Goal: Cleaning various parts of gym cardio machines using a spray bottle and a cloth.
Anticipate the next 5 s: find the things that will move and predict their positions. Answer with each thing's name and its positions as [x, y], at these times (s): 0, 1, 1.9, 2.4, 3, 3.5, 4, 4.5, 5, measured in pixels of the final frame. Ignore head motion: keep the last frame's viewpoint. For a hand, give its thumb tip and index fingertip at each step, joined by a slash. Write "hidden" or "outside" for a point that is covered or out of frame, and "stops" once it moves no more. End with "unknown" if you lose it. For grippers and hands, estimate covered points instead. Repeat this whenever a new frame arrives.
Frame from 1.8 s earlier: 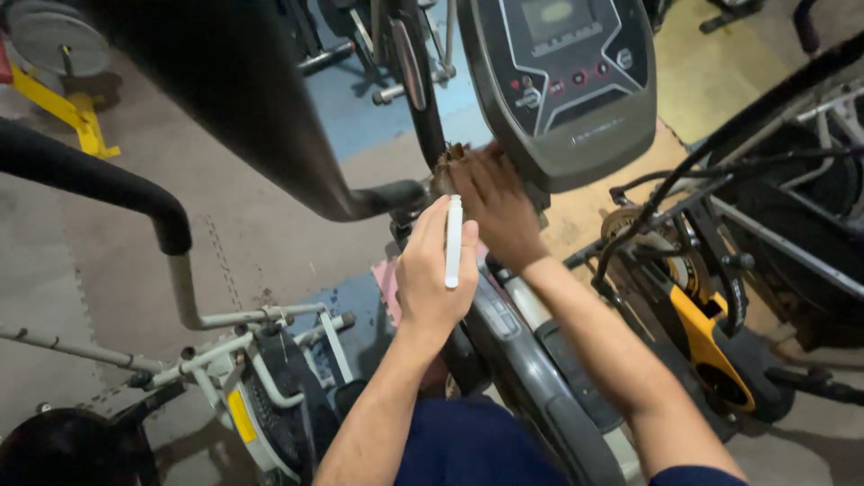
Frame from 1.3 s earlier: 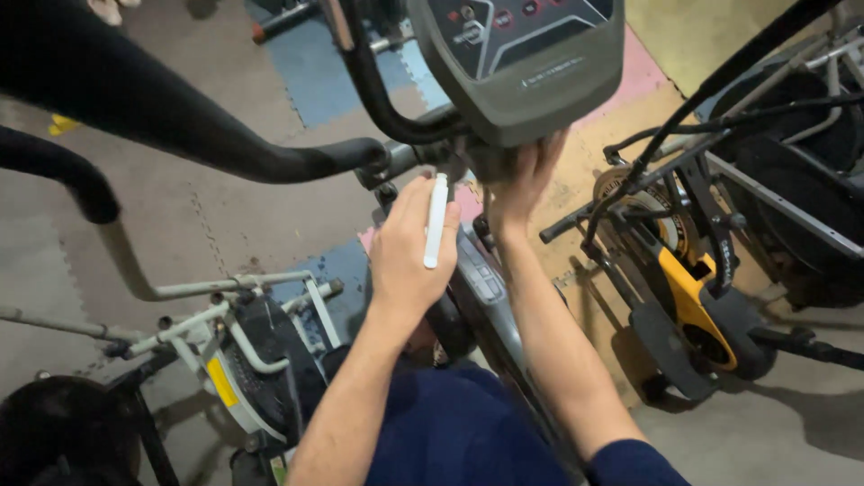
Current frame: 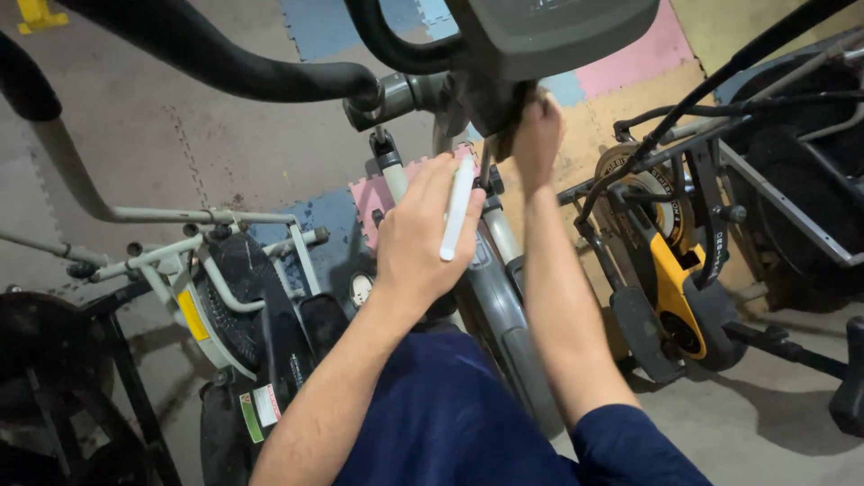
green spray bottle with white nozzle: [456, 211] [411, 183] [399, 170] [373, 200] [339, 202] [290, 225] [213, 198] [98, 187] [49, 195]
brown and beige cloth: [510, 132] [485, 166] [391, 81] [400, 148] [363, 79] [305, 60] [290, 72] outside [227, 65]
left hand: [476, 195]/[455, 159] [424, 170]/[412, 152] [410, 159]/[401, 150] [382, 186]/[372, 174] [348, 188]/[335, 169] [303, 203]/[284, 184] [223, 174]/[212, 143] [110, 151]/[98, 109] [51, 162]/[54, 125]
right hand: [535, 96]/[525, 91] [492, 166]/[493, 134] [396, 72]/[398, 65] [406, 138]/[404, 133] [376, 100]/[369, 55] [330, 51]/[315, 46] [302, 93]/[274, 47] [141, 10]/outside [249, 80]/[191, 43]

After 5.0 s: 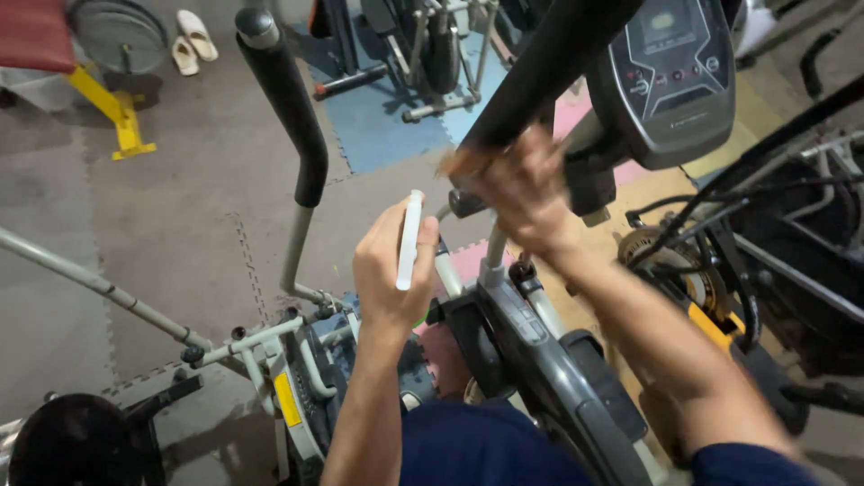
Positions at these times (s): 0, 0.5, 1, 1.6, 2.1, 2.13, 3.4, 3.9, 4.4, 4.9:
green spray bottle with white nozzle: [409, 242] [401, 241] [378, 249] [395, 235] [413, 211] [414, 210] [469, 258] [503, 259] [531, 259] [534, 267]
brown and beige cloth: [483, 162] [474, 166] [468, 154] [458, 133] [459, 129] [452, 141] [499, 180] [488, 182] [501, 204] [517, 204]
left hand: [428, 217]/[419, 196] [419, 221]/[414, 203] [397, 230]/[389, 209] [412, 212]/[411, 196] [436, 187]/[431, 163] [435, 189]/[429, 164] [485, 243]/[478, 238] [515, 241]/[504, 236] [544, 242]/[528, 228] [546, 252]/[532, 241]
right hand: [489, 172]/[470, 149] [436, 198]/[443, 158] [484, 134]/[493, 108] [453, 144]/[454, 126] [474, 162]/[462, 135] [475, 175]/[458, 151] [494, 205]/[497, 165] [501, 196]/[494, 173] [516, 224]/[509, 202] [530, 223]/[519, 200]

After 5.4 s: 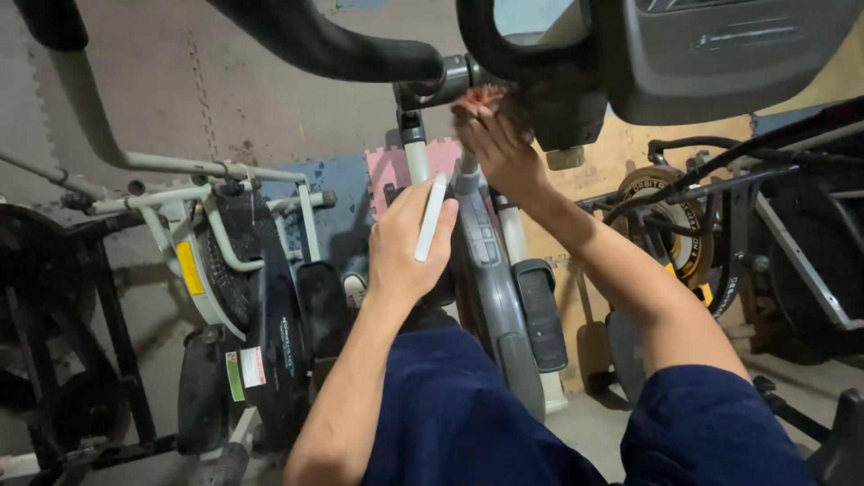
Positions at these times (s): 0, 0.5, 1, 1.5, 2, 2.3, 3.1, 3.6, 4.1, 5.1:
green spray bottle with white nozzle: [431, 219] [447, 219] [446, 238] [399, 242] [415, 233] [428, 226] [451, 195] [430, 223] [414, 219] [422, 220]
brown and beige cloth: [482, 104] [469, 72] [494, 135] [551, 121] [494, 88] [494, 105] [484, 229] [459, 125] [458, 149] [475, 135]
left hand: [450, 203]/[440, 178] [468, 206]/[460, 183] [472, 222]/[464, 193] [423, 226]/[422, 202] [434, 223]/[433, 204] [443, 212]/[440, 199] [462, 186]/[456, 181] [438, 212]/[434, 201] [423, 210]/[418, 199] [432, 211]/[429, 201]
right hand: [481, 153]/[471, 126] [477, 79]/[482, 46] [483, 153]/[483, 121] [508, 146]/[517, 118] [491, 143]/[485, 113] [494, 141]/[486, 118] [500, 231]/[486, 221] [471, 145]/[464, 129] [452, 172]/[449, 161] [479, 154]/[470, 147]

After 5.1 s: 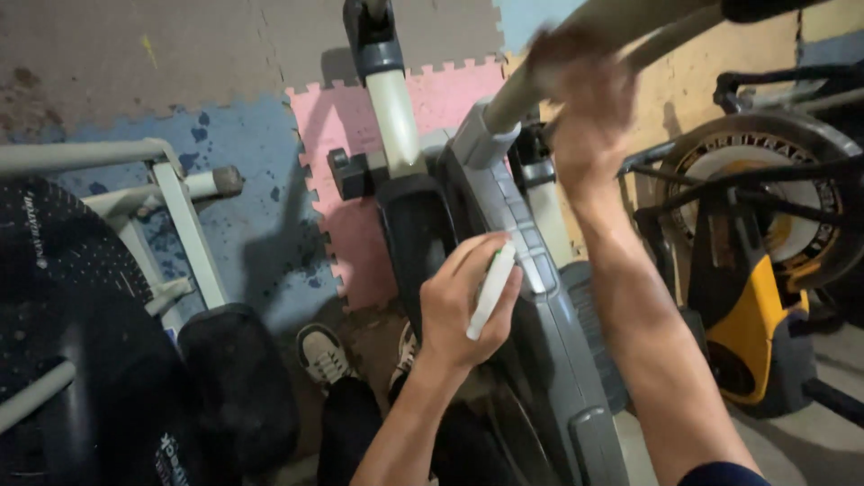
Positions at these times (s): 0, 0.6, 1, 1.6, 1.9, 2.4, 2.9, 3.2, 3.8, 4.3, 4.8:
green spray bottle with white nozzle: [490, 292] [462, 283] [474, 296] [416, 279] [386, 254] [390, 248] [414, 239] [407, 233] [356, 203] [346, 200] [339, 195]
brown and beige cloth: [567, 54] [480, 138] [522, 125] [474, 116] [473, 109] [476, 148] [533, 149] [528, 150] [377, 113] [383, 151] hidden
left hand: [514, 267]/[505, 238] [487, 257]/[474, 229] [497, 275]/[485, 247] [428, 260]/[417, 240] [396, 236]/[386, 220] [402, 228]/[393, 212] [428, 221]/[421, 205] [420, 213]/[413, 199] [366, 187]/[358, 177] [357, 181]/[348, 169] [349, 177]/[341, 165]
right hand: [571, 100]/[551, 83] [497, 170]/[484, 138] [511, 139]/[529, 115] [462, 162]/[456, 133] [448, 144]/[453, 121] [492, 175]/[474, 157] [501, 159]/[515, 144] [503, 170]/[514, 149] [377, 129]/[393, 98] [400, 163]/[389, 150] unknown

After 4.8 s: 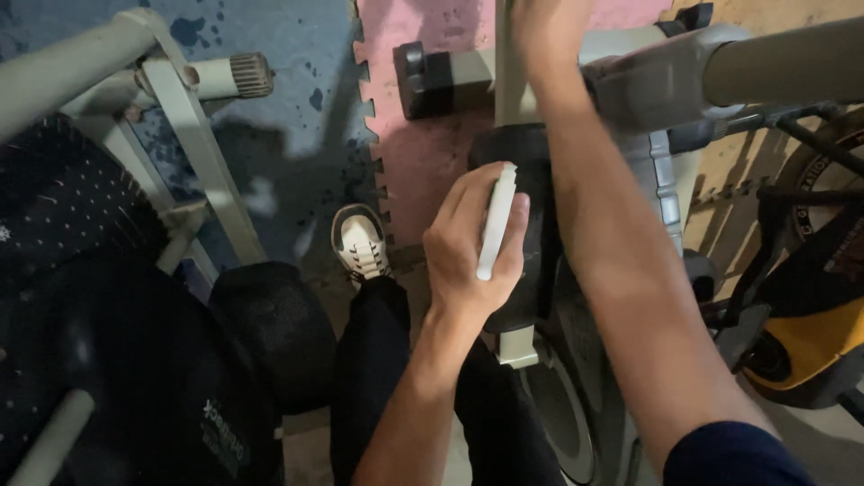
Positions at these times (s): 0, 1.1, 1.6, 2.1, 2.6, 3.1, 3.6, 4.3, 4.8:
green spray bottle with white nozzle: [495, 223] [482, 206] [466, 203] [448, 221] [474, 262] [508, 306] [520, 357] [519, 388] [520, 388]
brown and beige cloth: hidden hidden hidden hidden [521, 76] [544, 124] [473, 178] [547, 247] [550, 238]
left hand: [518, 197]/[505, 171] [503, 177]/[487, 147] [491, 171]/[473, 141] [470, 191]/[453, 162] [498, 233]/[484, 207] [529, 288]/[514, 262] [539, 342]/[527, 319] [541, 371]/[525, 345] [544, 373]/[527, 343]

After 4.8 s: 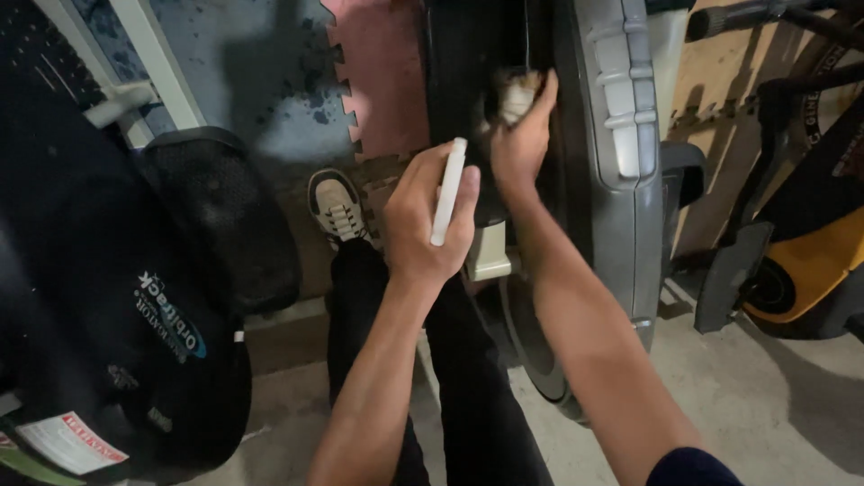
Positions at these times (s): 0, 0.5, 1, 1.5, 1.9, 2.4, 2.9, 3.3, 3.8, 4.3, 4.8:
green spray bottle with white nozzle: [448, 193] [448, 222] [425, 191] [396, 182] [416, 184] [425, 184] [425, 183] [446, 199] [441, 207] [431, 201] [423, 202]
brown and beige cloth: [514, 99] [506, 204] [453, 22] [442, 56] [459, 35] [464, 100] [475, 164] [469, 97] [446, 111] [426, 118] [464, 88]
left hand: [471, 168]/[456, 144] [469, 200]/[460, 180] [448, 171]/[440, 150] [418, 161]/[408, 141] [442, 162]/[432, 140] [447, 162]/[439, 141] [448, 161]/[441, 140] [467, 181]/[460, 160] [461, 188]/[452, 169] [449, 183]/[442, 165] [443, 182]/[435, 164]
right hand: [505, 115]/[551, 77] [508, 223]/[524, 208] [479, 48]/[486, 9] [474, 63]/[454, 43] [471, 75]/[489, 40] [477, 125]/[495, 86] [480, 189]/[499, 147] [474, 134]/[494, 103] [468, 142]/[476, 114] [454, 136]/[458, 99] [465, 120]/[470, 97]

